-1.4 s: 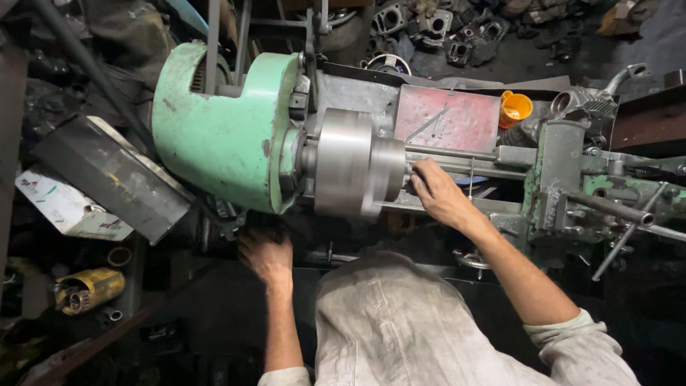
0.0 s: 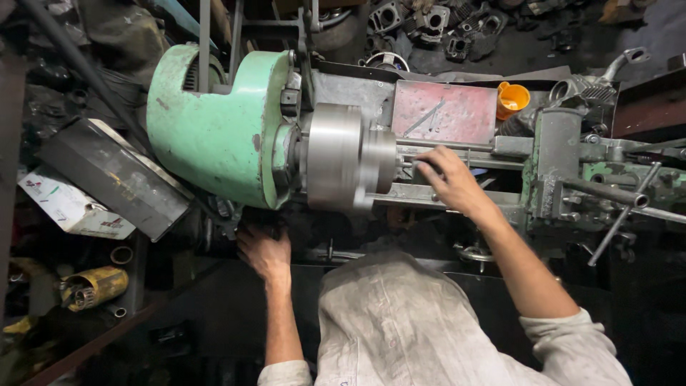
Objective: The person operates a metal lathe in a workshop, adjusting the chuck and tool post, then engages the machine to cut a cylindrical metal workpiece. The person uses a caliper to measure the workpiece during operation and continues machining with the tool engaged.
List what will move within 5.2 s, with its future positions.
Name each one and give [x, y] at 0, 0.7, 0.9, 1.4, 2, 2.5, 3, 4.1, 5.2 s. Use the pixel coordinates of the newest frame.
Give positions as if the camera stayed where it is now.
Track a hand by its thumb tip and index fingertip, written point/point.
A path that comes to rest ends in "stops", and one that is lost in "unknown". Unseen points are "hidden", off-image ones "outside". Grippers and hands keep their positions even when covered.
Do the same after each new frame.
T-handle chuck key: hidden hidden hidden hidden hidden hidden [309, 255] [375, 184] [362, 191]
small piece of emery cloth: [421, 169] [410, 165] [411, 168] [412, 170] [396, 233] [317, 257] hidden hidden hidden
left hand: [284, 225]/[245, 222] [290, 228]/[247, 220] [290, 228]/[246, 223] [291, 231]/[249, 226] [278, 237]/[239, 237] [223, 234]/[213, 231] [230, 234]/[221, 226] [327, 196]/[328, 201] [355, 179]/[348, 180]
right hand: [419, 170]/[418, 161] [412, 171]/[413, 162] [411, 171]/[411, 159] [410, 174]/[408, 161] [398, 225]/[399, 220] [328, 268]/[319, 258] [323, 265]/[301, 246] [381, 205]/[377, 192] [376, 200]/[370, 185]

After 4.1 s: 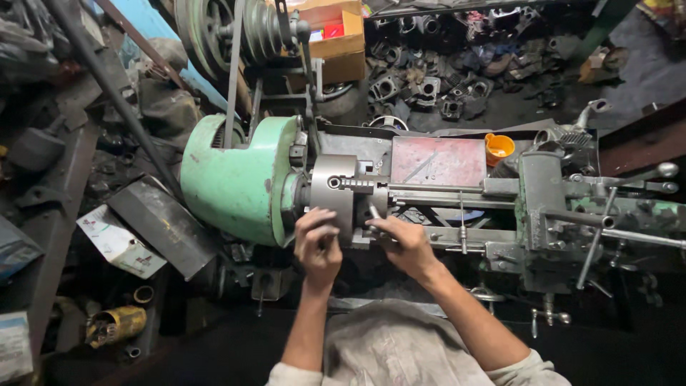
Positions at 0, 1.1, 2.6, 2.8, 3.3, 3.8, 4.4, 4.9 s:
T-handle chuck key: [374, 218] [363, 223] [378, 210] [370, 204] [371, 274] hidden hidden hidden
small cylindrical metal workpiece: [394, 200] [394, 200] hidden [401, 205] [487, 210] [484, 239] [466, 249] [447, 257]
thin metal pin: hidden hidden hidden hidden hidden hidden [471, 255] [444, 264]
left hand: [332, 227]/[332, 229] [355, 211]/[348, 210] [371, 222]/[370, 213] [373, 215]/[367, 196] [358, 281]/[358, 270] [434, 241]/[426, 221] [461, 258]/[458, 256] [443, 274]/[439, 270]
right hand: [381, 237]/[375, 223] [376, 232]/[370, 219] [405, 188]/[406, 188] [404, 203]/[405, 209] [476, 203]/[476, 198] [490, 233]/[488, 228] [482, 248]/[474, 243] [460, 261]/[453, 254]

